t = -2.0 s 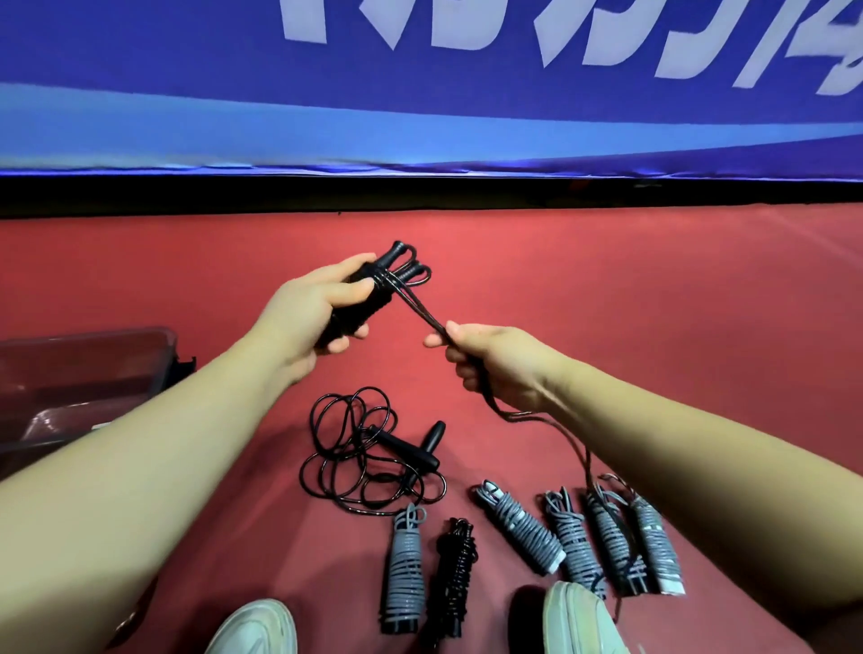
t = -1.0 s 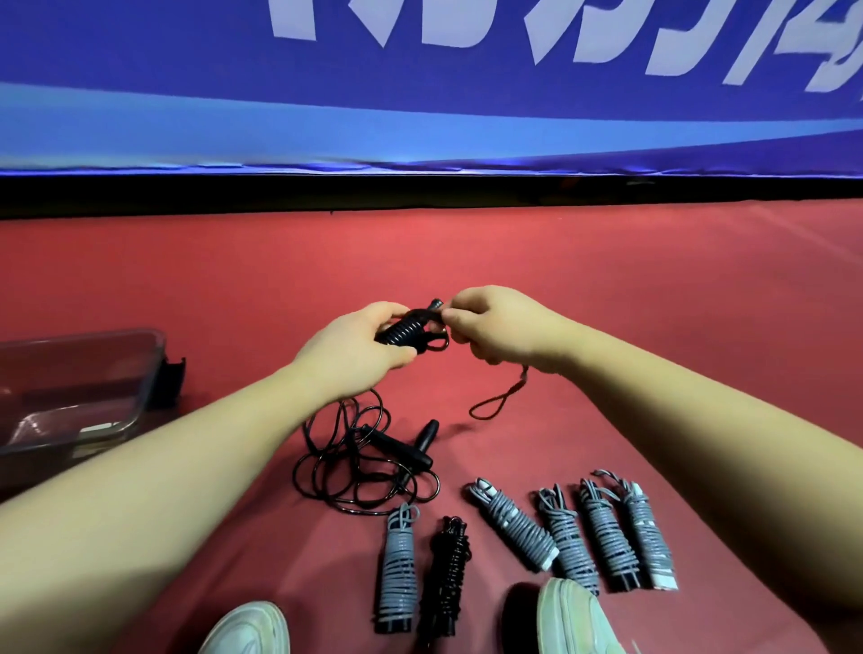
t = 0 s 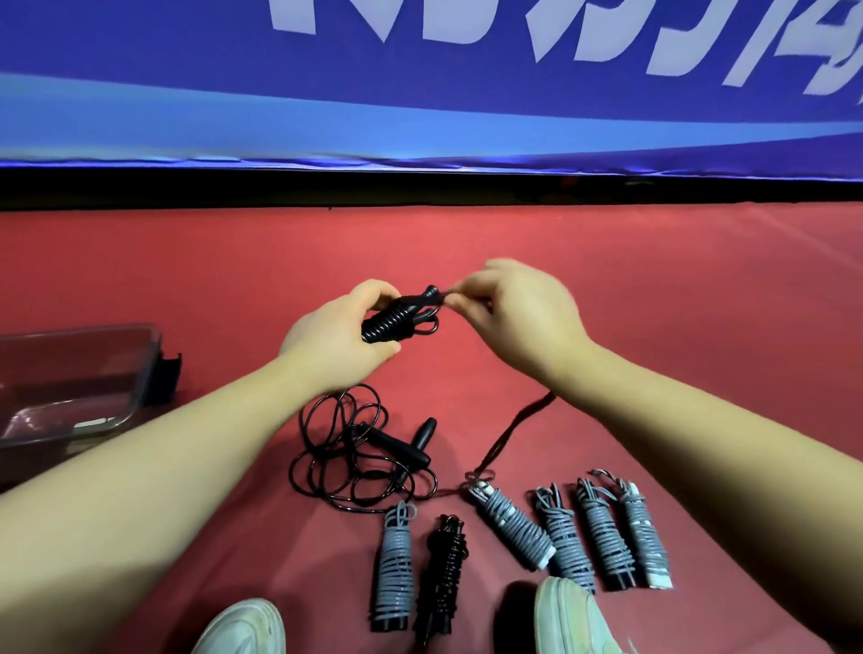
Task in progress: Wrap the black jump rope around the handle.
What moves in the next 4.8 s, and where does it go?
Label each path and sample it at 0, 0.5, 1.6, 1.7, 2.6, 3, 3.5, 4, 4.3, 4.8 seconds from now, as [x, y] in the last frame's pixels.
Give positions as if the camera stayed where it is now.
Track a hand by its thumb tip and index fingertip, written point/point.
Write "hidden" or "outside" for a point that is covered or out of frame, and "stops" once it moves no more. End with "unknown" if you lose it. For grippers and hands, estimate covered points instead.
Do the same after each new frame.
black jump rope with slim handles: [388, 322] [382, 293] [424, 381] [421, 364] [442, 402] [426, 377] [373, 332] [437, 397] [438, 427] [384, 328]
left hand: [397, 340]/[403, 296] [393, 313]/[398, 259] [442, 401]/[443, 368] [432, 386]/[448, 333] [453, 423]/[480, 402] [432, 396]/[450, 359] [389, 324]/[392, 280] [445, 425]/[450, 402] [449, 443]/[453, 409] [395, 335]/[392, 293]
right hand: [442, 289]/[440, 292] [431, 266]/[427, 266] [461, 331]/[461, 336] [459, 325]/[452, 324] [480, 388]/[477, 389] [445, 346]/[436, 350] [425, 359]/[404, 362] [474, 384]/[474, 387] [452, 370]/[467, 381] [455, 347]/[437, 348]

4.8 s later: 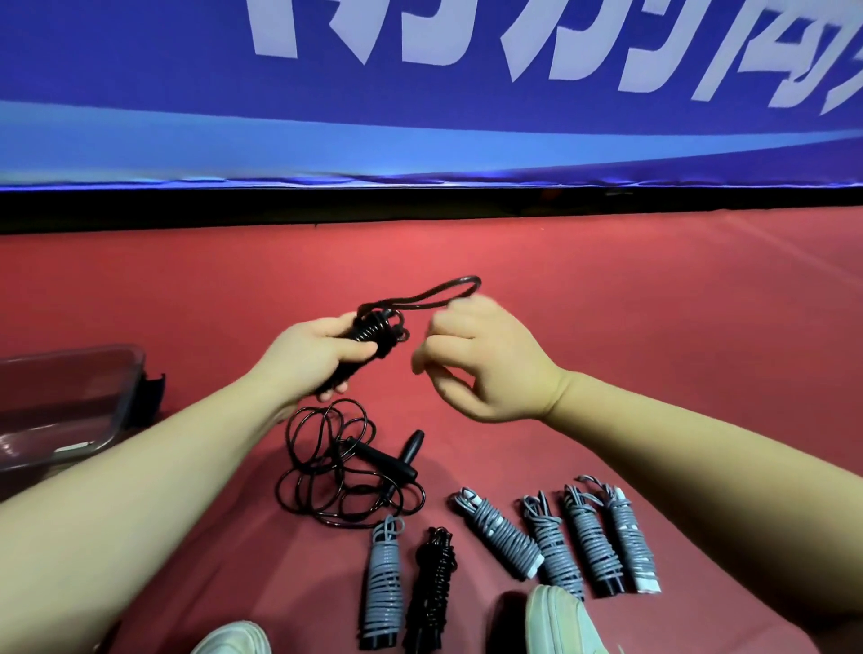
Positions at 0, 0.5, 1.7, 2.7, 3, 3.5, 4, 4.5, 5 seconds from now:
black jump rope with slim handles: [364, 342] [346, 320] [400, 328] [429, 359] [426, 343] [409, 354] [433, 339] [430, 303] [421, 356]
left hand: [375, 349]/[372, 308] [361, 333]/[355, 286] [404, 319]/[397, 260] [444, 367]/[463, 293] [431, 350]/[464, 284] [410, 363]/[430, 307] [427, 340]/[444, 294] [427, 308]/[440, 265] [424, 343]/[418, 310]
right hand: [430, 360]/[414, 361] [407, 257]/[387, 259] [438, 278]/[411, 277] [462, 333]/[448, 342] [466, 324]/[478, 306] [449, 332]/[447, 318] [460, 288]/[459, 304] [459, 252]/[457, 266] [459, 278]/[457, 279]

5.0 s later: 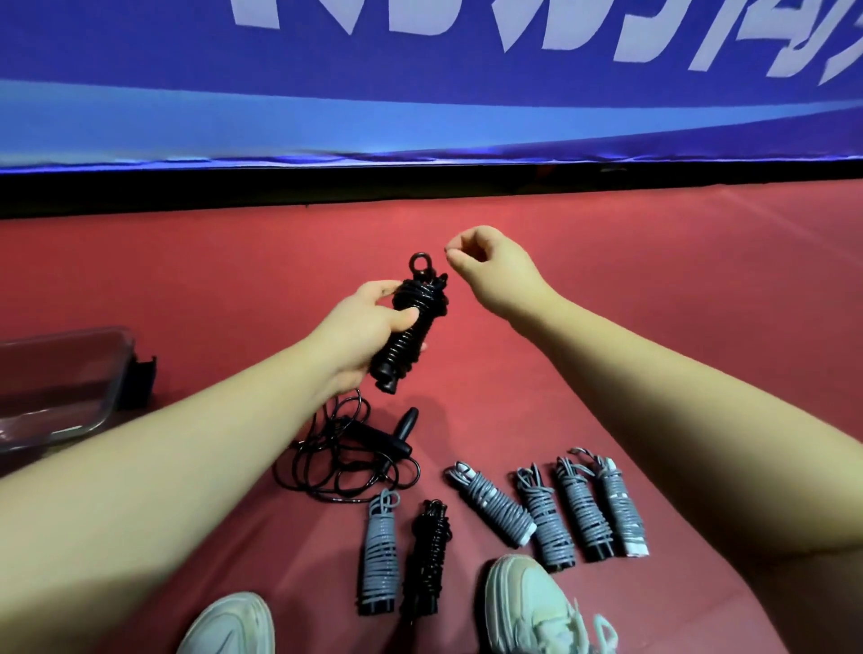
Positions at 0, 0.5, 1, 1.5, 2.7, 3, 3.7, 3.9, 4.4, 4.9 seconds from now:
black jump rope with slim handles: [409, 328] [370, 472] [318, 565] [274, 555] stops
black jump rope with thick handles: [357, 446] [357, 446] [357, 446] [322, 442] [316, 426] [324, 408] [265, 317] [280, 236] [376, 302] [362, 313]
left hand: [413, 317]/[407, 284] [367, 458]/[358, 431] [327, 569]/[315, 540] [325, 501]/[309, 480] [331, 437]/[334, 437] [347, 413]/[348, 413] [300, 351]/[275, 325] [308, 250]/[300, 228] [218, 182]/[238, 205] [247, 155]/[275, 171]
right hand: [447, 250]/[445, 251] [401, 434]/[406, 440] [402, 439]/[403, 438] [398, 457]/[389, 437] [417, 442]/[409, 441] [399, 407]/[406, 393] [361, 309]/[362, 293] [336, 217]/[330, 196] [493, 137]/[484, 175] [485, 160]/[487, 192]

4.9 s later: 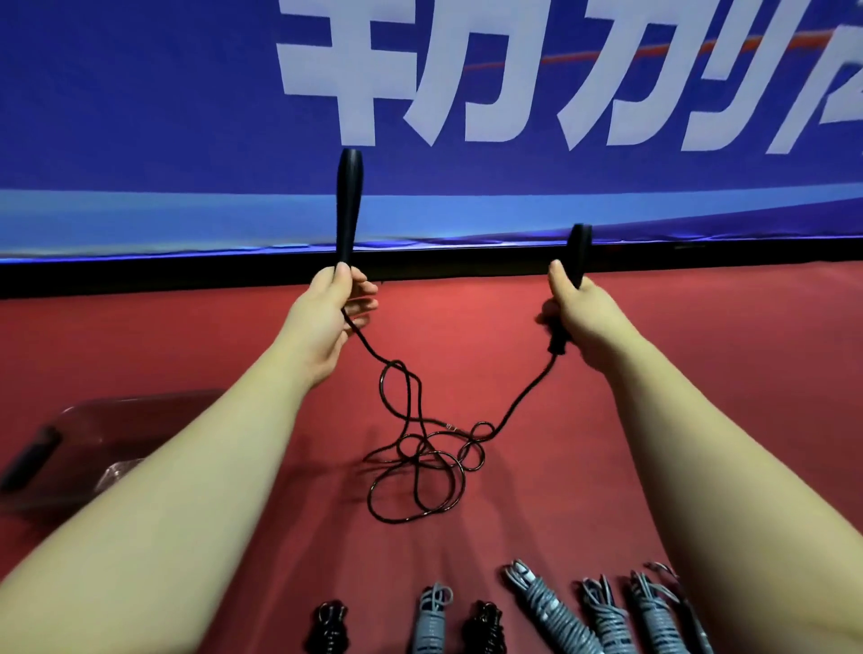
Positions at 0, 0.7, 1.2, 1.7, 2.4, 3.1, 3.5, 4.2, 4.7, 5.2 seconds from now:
black jump rope with thick handles: [429, 418] [433, 381] [463, 269] [470, 287] [434, 321] [344, 260] [318, 303] [403, 404] [392, 404] [383, 408]
left hand: [344, 265]/[364, 278] [362, 301]/[377, 308] [430, 300]/[444, 307] [439, 323]/[440, 339] [450, 338]/[457, 331] [369, 260]/[363, 247] [329, 312]/[318, 301] [410, 433]/[434, 410] [408, 372]/[431, 414] [404, 400]/[416, 398]
right hand: [546, 265]/[549, 293] [602, 192]/[610, 195] [476, 249]/[481, 265] [488, 223]/[490, 231] [440, 233]/[448, 188] [409, 360]/[390, 381] [398, 392]/[399, 390] [423, 353]/[407, 327] [417, 341]/[420, 330] [402, 346]/[401, 331]

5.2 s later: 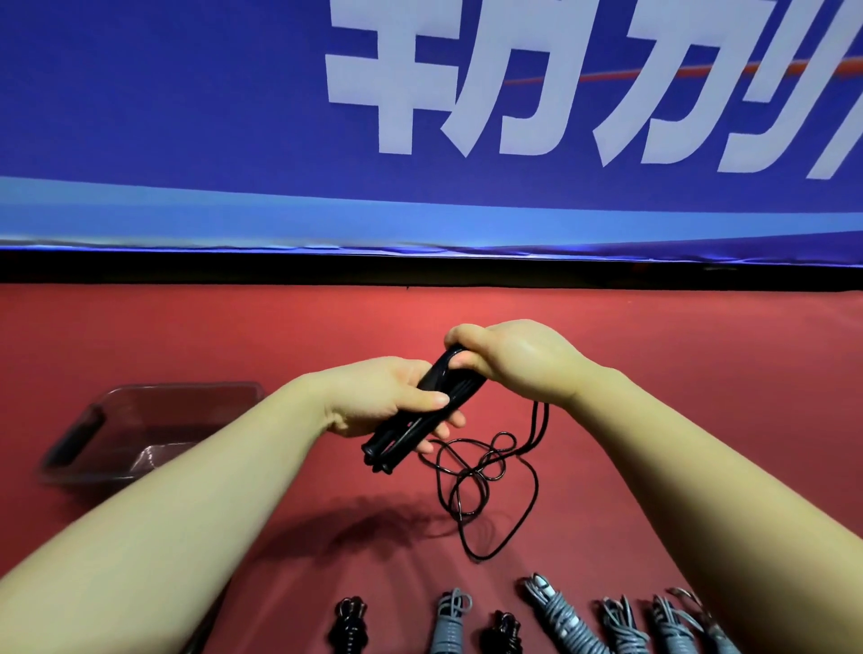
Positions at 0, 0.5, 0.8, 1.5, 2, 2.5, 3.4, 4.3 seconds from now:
black jump rope with thick handles: [423, 410] [437, 405] [430, 411] [438, 422] [444, 418] [409, 386] [472, 464] [399, 362]
left hand: [446, 403]/[457, 402] [468, 390]/[476, 388] [455, 412]/[454, 408] [456, 434]/[462, 425] [470, 431]/[477, 422] [428, 375]/[430, 374] [480, 482]/[479, 477] [416, 354]/[421, 349]
right hand: [447, 351]/[443, 336] [460, 340]/[454, 323] [464, 379]/[452, 350] [483, 351]/[467, 350] [487, 356]/[470, 370] [502, 389]/[485, 401] [494, 420]/[506, 419] [462, 384]/[453, 387]

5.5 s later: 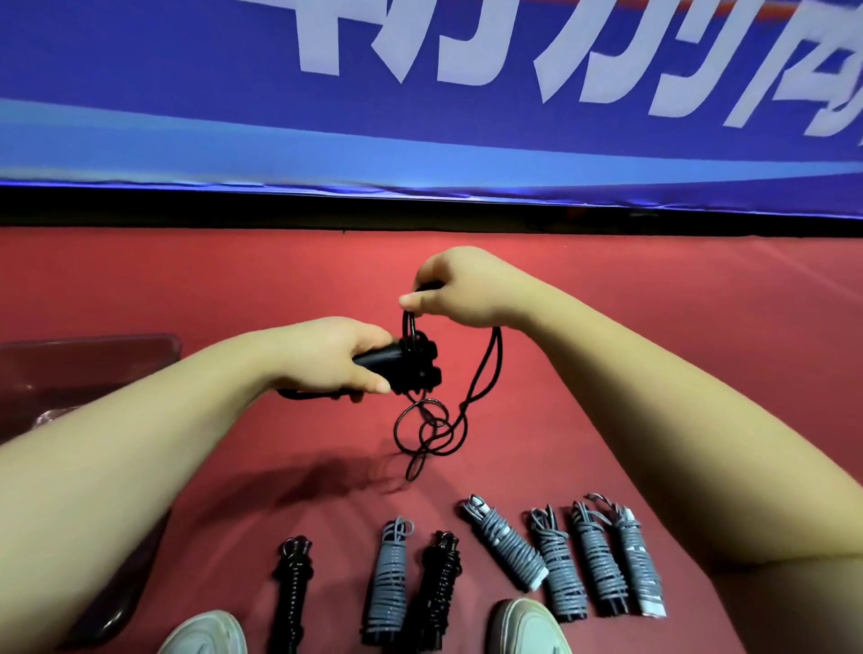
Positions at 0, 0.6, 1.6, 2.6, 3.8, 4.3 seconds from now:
black jump rope with thick handles: [387, 368] [404, 352] [308, 317] [394, 355] [369, 307] [300, 312]
left hand: [387, 383]/[386, 376] [419, 364]/[413, 323] [327, 306]/[320, 306] [392, 374]/[369, 362] [386, 302]/[392, 281] [313, 300]/[316, 294]
right hand: [395, 296]/[413, 310] [420, 361]/[413, 369] [383, 352]/[378, 367] [399, 285]/[411, 307] [409, 342]/[392, 368] [458, 336]/[461, 340]

